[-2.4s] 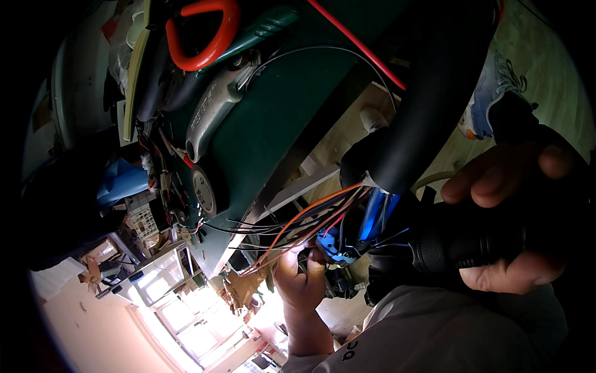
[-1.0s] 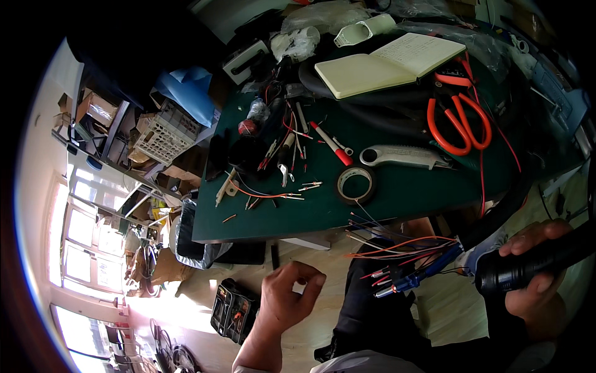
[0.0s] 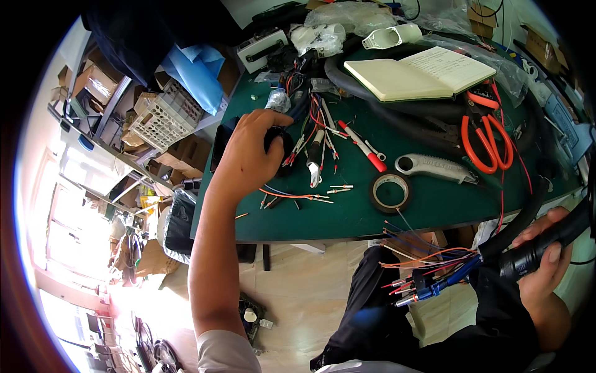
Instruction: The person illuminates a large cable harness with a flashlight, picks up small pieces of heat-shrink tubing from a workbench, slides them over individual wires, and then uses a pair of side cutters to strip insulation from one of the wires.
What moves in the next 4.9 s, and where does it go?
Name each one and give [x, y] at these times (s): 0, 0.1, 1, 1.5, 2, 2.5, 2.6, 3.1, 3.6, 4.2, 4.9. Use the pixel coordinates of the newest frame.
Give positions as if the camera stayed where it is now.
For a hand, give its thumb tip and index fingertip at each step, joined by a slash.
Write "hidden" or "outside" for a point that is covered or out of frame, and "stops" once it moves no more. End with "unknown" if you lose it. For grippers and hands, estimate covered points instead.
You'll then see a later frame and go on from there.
black flashlight: [551, 242] [549, 242] [560, 237] [556, 232] [558, 236] [559, 243] [557, 243] [538, 248] [501, 270] [501, 247] [501, 244]
left hand: [277, 137]/[284, 120] [274, 158]/[282, 131] [321, 130]/[326, 124] stops
right hand: [557, 249]/[550, 204] [554, 248]/[545, 205] [566, 241]/[553, 208] [562, 237]/[548, 205] [559, 243]/[547, 208] [562, 249]/[550, 211] [562, 249]/[550, 211] [551, 235]/[539, 203] [508, 262]/[502, 245] [496, 256]/[489, 231] [507, 260]/[498, 227]

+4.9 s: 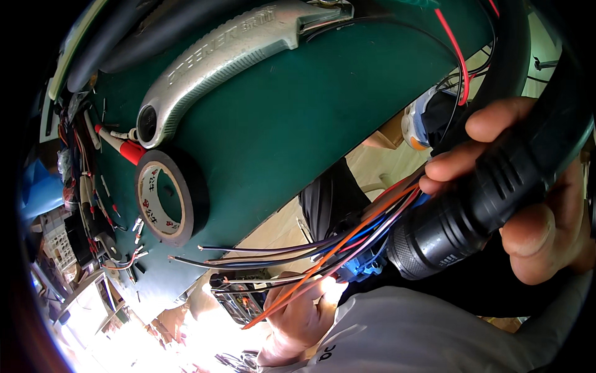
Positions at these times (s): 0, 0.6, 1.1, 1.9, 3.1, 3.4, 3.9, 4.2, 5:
black flashlight: [508, 177] [533, 179] [584, 244] hidden hidden hidden hidden hidden hidden
left hand: [326, 285]/[324, 286] [341, 282]/[327, 285] [259, 304]/[253, 307] [92, 155]/[92, 145] [51, 237]/[38, 210] [80, 301]/[71, 289] [114, 282]/[108, 274] [116, 282]/[111, 273] [140, 281]/[132, 278]
right hand: [531, 260]/[476, 107] [539, 225]/[479, 102] [562, 243]/[534, 130] [588, 224]/[542, 111] unknown

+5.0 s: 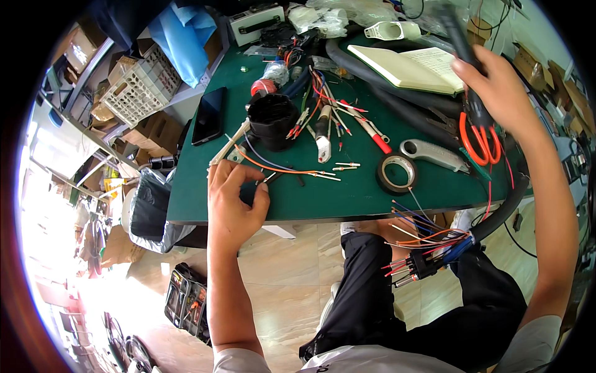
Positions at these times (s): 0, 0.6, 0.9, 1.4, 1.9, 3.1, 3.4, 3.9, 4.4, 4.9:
black flashlight: [468, 63] [421, 66] [432, 69] stops
black heat-shrink tube: [274, 180] [283, 179] [290, 177] [281, 179] [336, 281] [452, 305] [451, 304] [452, 308] stops
left hand: [256, 187]/[255, 178] [274, 186]/[272, 177] [276, 182]/[275, 175] [266, 179]/[262, 177] [321, 281]/[316, 279] [394, 283]/[398, 282] [388, 282]/[392, 286] [388, 272]/[390, 276] [388, 268]/[386, 265] [396, 289]/[389, 280]
right hand: [456, 63]/[460, 67] [425, 77]/[428, 61] [446, 183]/[444, 159] [474, 216]/[469, 208] [450, 274]/[444, 251] [457, 302]/[455, 293] [457, 300]/[455, 290] [460, 302]/[458, 295] [465, 304]/[464, 296] [464, 304]/[463, 297]

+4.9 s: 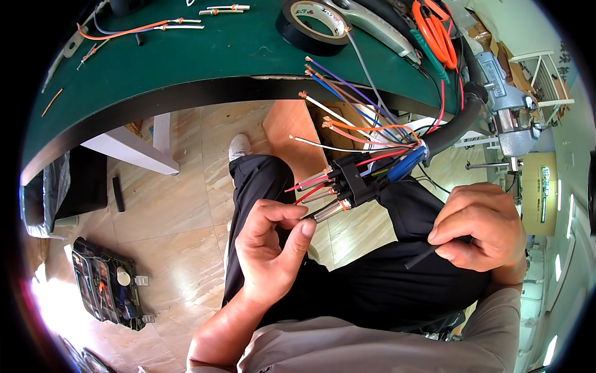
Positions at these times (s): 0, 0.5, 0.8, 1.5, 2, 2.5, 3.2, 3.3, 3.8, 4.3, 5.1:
black heat-shrink tube: [420, 257] [381, 241] [386, 238] [383, 278] [225, 243] [150, 218] hidden hidden hidden hidden hidden
left hand: [313, 226]/[299, 213] [360, 268]/[343, 241] [369, 252]/[369, 236] [375, 287]/[374, 284] [224, 265]/[223, 242] [144, 241]/[147, 222] [76, 141]/[72, 133] [87, 54]/[91, 45] [104, 69]/[111, 50] [83, 76]/[86, 66] [81, 80]/[84, 71]
right hand: [435, 246]/[438, 236] [407, 238]/[415, 227] [401, 249]/[409, 232] [405, 277]/[422, 270] [223, 52]/[239, 51] [120, 104]/[139, 84] [274, 87]/[286, 56] [208, 45]/[225, 42] [275, 2]/outside [515, 75]/[510, 67] [484, 53]/[481, 52]

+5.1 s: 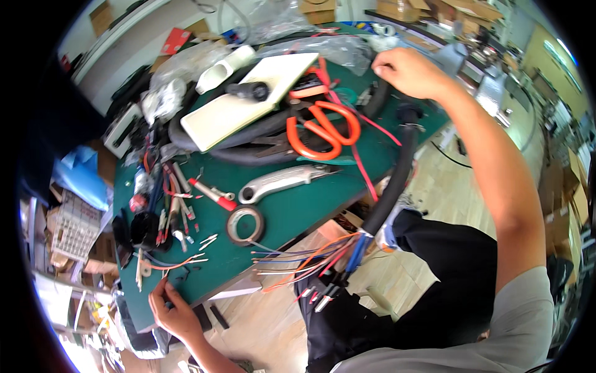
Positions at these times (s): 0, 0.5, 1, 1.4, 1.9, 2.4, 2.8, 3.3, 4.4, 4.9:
green-handled wire stripper: [287, 147] [287, 147] [287, 147] [287, 147] [283, 141] [393, 143] [394, 304] [363, 358] [342, 323] [337, 318]
left hand: [166, 287]/[164, 281] [164, 285]/[169, 283] [164, 288]/[170, 286] [161, 286]/[166, 285] [162, 284]/[163, 279] [211, 323]/[206, 314] [320, 312]/[311, 307] [307, 311]/[306, 309] [289, 318]/[293, 314] [310, 319]/[309, 312]
right hand: [380, 69]/[380, 68] [291, 101]/[289, 89] [306, 158]/[307, 144] [316, 148]/[305, 138] [288, 133]/[293, 118] [401, 106]/[384, 75] [405, 318]/[398, 300] [374, 369]/[356, 363] [344, 347]/[331, 331] [340, 346]/[329, 331]

